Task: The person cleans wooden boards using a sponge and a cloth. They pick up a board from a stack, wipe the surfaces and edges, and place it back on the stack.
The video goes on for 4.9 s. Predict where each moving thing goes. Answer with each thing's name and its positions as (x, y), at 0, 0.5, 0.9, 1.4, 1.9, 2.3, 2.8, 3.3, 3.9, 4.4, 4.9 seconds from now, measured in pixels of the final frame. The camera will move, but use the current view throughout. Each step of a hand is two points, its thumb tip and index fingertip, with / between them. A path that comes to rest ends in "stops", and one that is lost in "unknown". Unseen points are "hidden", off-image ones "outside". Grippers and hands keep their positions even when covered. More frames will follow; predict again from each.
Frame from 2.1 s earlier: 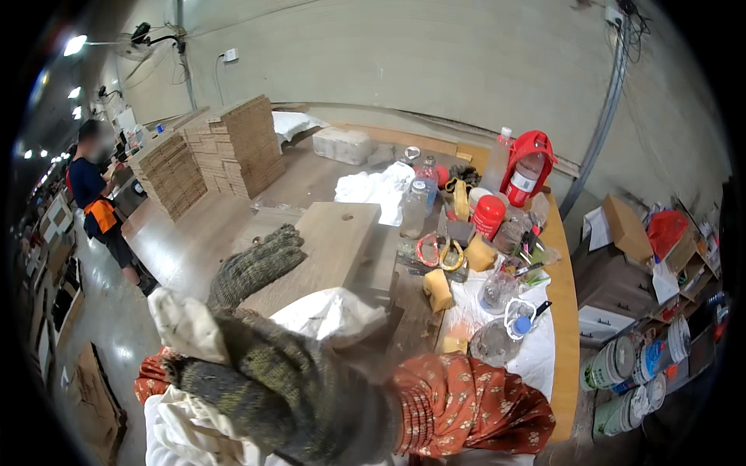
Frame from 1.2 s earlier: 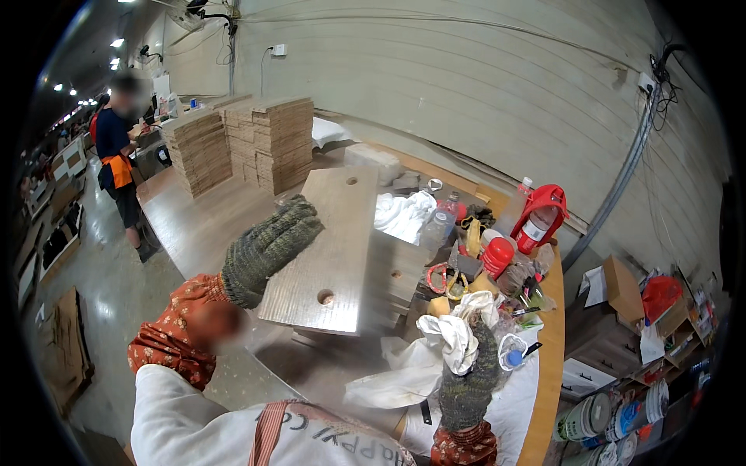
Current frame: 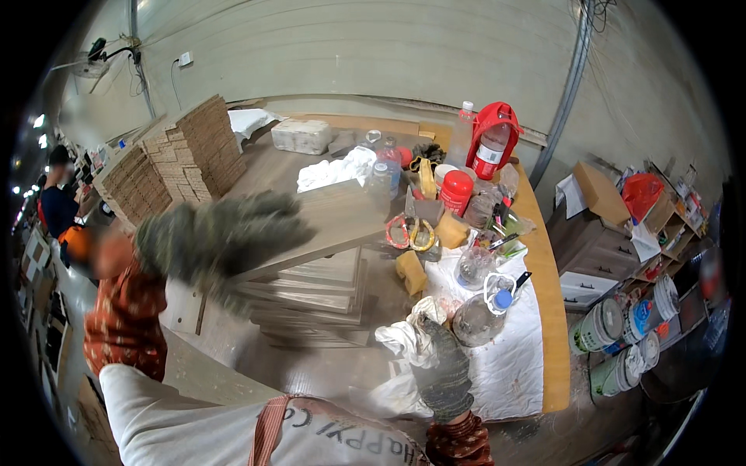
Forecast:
wooden board with drilled holes: (305, 231) (291, 235) (288, 209) (280, 239) (304, 248) (304, 246) (306, 245) (293, 246) stops
white wiping cloth: (406, 347) (392, 346) (418, 300) (402, 271) (373, 347) (365, 358) (361, 374) stops
yellow sponge: (430, 328) (430, 328) (430, 328) (430, 328) (430, 328) (430, 328) (430, 328) (441, 318) (453, 305) (390, 288) (273, 297)
left hand: (254, 288)/(298, 226) (234, 285)/(250, 234) (231, 254)/(242, 211) (237, 297)/(250, 241) (237, 330)/(243, 247) (248, 328)/(249, 247) (254, 322)/(249, 242) (254, 326)/(249, 246) (265, 316)/(258, 246) (272, 316)/(276, 258) (278, 305)/(281, 253)
right hand: (389, 359)/(404, 325) (396, 347)/(412, 318) (413, 306)/(440, 264) (425, 238)/(435, 199) (401, 351)/(422, 325) (402, 379)/(409, 368) (459, 335)/(478, 332) (429, 337)/(450, 314) (491, 308)/(458, 285) (400, 321)/(443, 242) (307, 323)/(283, 283)

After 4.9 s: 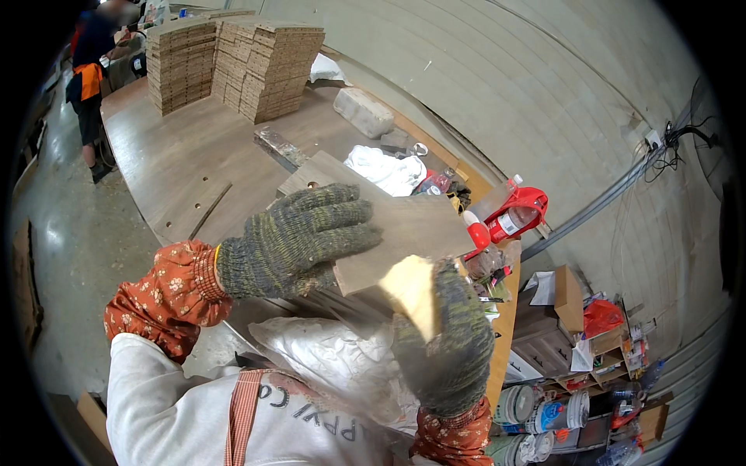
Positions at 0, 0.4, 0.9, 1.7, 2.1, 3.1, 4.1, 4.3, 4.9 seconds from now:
wooden board with drilled holes: (390, 239) (392, 242) (402, 241) (408, 242) (408, 238) (382, 242) (397, 257) (394, 262) (405, 247)
yellow sponge: (413, 291) (459, 277) (496, 266) (489, 264) (505, 275) (456, 309) (485, 314) (493, 305) (427, 332)
left hand: (340, 279)/(370, 235) (336, 280)/(367, 237) (336, 280)/(357, 234) (333, 295)/(371, 230) (322, 289)/(363, 223) (335, 254)/(397, 201) (331, 269)/(397, 217) (325, 272)/(391, 220) (340, 293)/(383, 264)
right hand: (404, 317)/(403, 276) (444, 298)/(464, 257) (471, 280)/(498, 253) (469, 276)/(514, 247) (488, 279)/(520, 263) (437, 327)/(484, 297) (468, 327)/(513, 298) (472, 320)/(510, 293) (404, 353)/(435, 305)

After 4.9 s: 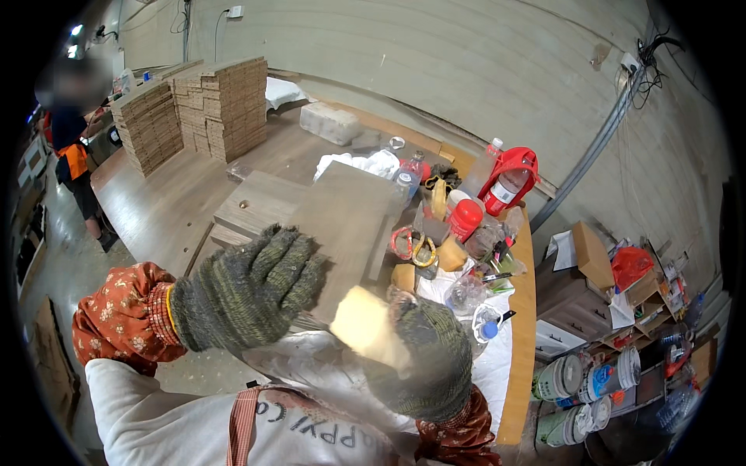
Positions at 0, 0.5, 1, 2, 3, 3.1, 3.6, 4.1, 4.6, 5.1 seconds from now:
wooden board with drilled holes: (340, 239) (336, 243) (323, 251) (314, 250) (314, 250) (314, 250) (314, 250) (303, 243) (309, 239) (327, 238)
white wiping cloth: (321, 367) (321, 367) (321, 367) (321, 367) (368, 378) (365, 371) (369, 386) (402, 290) (269, 317) (244, 318)
yellow sponge: (367, 325) (303, 315) (405, 245) (424, 317) stops
left hand: (285, 299)/(312, 261) (262, 293)/(294, 264) (242, 297)/(272, 264) (231, 284)/(224, 225) (345, 413)/(368, 369) (349, 405)/(364, 368) (306, 402)/(321, 374) (261, 292)/(282, 226) (269, 286)/(291, 232) (263, 292)/(292, 232)
right hand: (365, 351)/(381, 293) (339, 342)/(340, 273) (411, 266)/(434, 219) (380, 393)/(402, 346) (383, 397)/(381, 386) (348, 410)/(349, 392) (392, 383)/(373, 364) (418, 270)/(439, 217) (311, 310)/(298, 252) (281, 340)/(269, 282)

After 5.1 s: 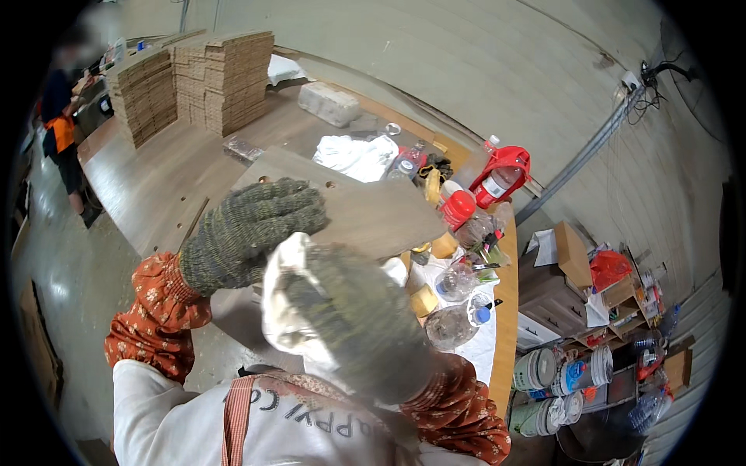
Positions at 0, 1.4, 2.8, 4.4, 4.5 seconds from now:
wooden board with drilled holes: (356, 221) (343, 223) (335, 228) (366, 238) (367, 237)
white wiping cloth: (289, 301) (411, 291) (389, 262) (416, 240) (416, 238)
left hand: (291, 273)/(317, 213) (282, 250)/(341, 183) (291, 253)/(334, 226) (295, 275)/(344, 228) (296, 277)/(344, 228)
right hand: (306, 321)/(300, 263) (431, 285)/(434, 235) (406, 275)/(412, 230) (422, 222)/(430, 186) (428, 218)/(436, 184)

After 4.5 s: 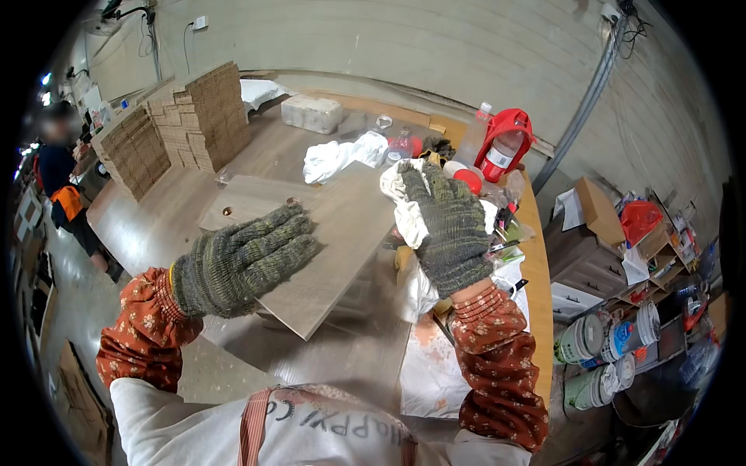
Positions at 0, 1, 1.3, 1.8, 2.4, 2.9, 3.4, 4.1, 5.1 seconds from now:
wooden board with drilled holes: (332, 247) (310, 244) (305, 229) (341, 201) (140, 172) (181, 270) (182, 266) (173, 245) (249, 219)
white wiping cloth: (408, 233) (405, 240) (422, 234) (217, 263) (435, 295) (432, 323) (435, 348) (362, 374) (352, 363)
left hand: (272, 301)/(307, 242) (272, 283)/(296, 230) (264, 275)/(278, 222) (275, 277)/(277, 223) (134, 252)/(116, 225) (169, 284)/(184, 282) (189, 284)/(162, 262) (177, 276)/(156, 247) (151, 208)/(156, 193)
right hand: (410, 209)/(410, 170) (412, 218)/(408, 178) (450, 206)/(463, 159) (241, 305)/(219, 229) (465, 261)/(467, 232) (471, 285)/(486, 251) (457, 295)/(487, 264) (378, 345)/(398, 325) (372, 355)/(388, 325)

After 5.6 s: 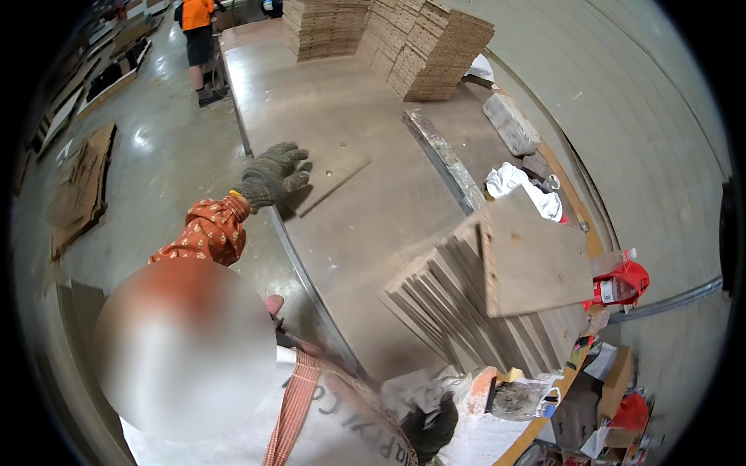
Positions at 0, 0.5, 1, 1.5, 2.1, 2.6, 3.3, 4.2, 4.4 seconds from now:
white wiping cloth: (420, 396) (336, 213) (363, 183) (354, 245) (339, 183) (286, 191) (408, 240) (447, 379) (440, 369)
wooden board with drilled holes: (326, 177) (332, 174) (320, 202) (314, 210) (327, 245) (326, 235) (324, 218) (351, 184) (351, 184)
left hand: (302, 179)/(301, 152) (323, 193)/(334, 167) (320, 201)/(328, 168) (295, 214)/(300, 182) (296, 273)/(297, 271) (293, 218)/(307, 211) (269, 239)/(284, 217) (342, 203)/(352, 173) (427, 283)/(483, 213)
right hand: (414, 400)/(448, 396) (325, 210)/(339, 194) (357, 178)/(374, 185) (363, 254)/(373, 247) (342, 189)/(354, 181) (290, 206)/(306, 183) (417, 235)/(433, 246) (456, 408)/(467, 400) (449, 387)/(470, 379)

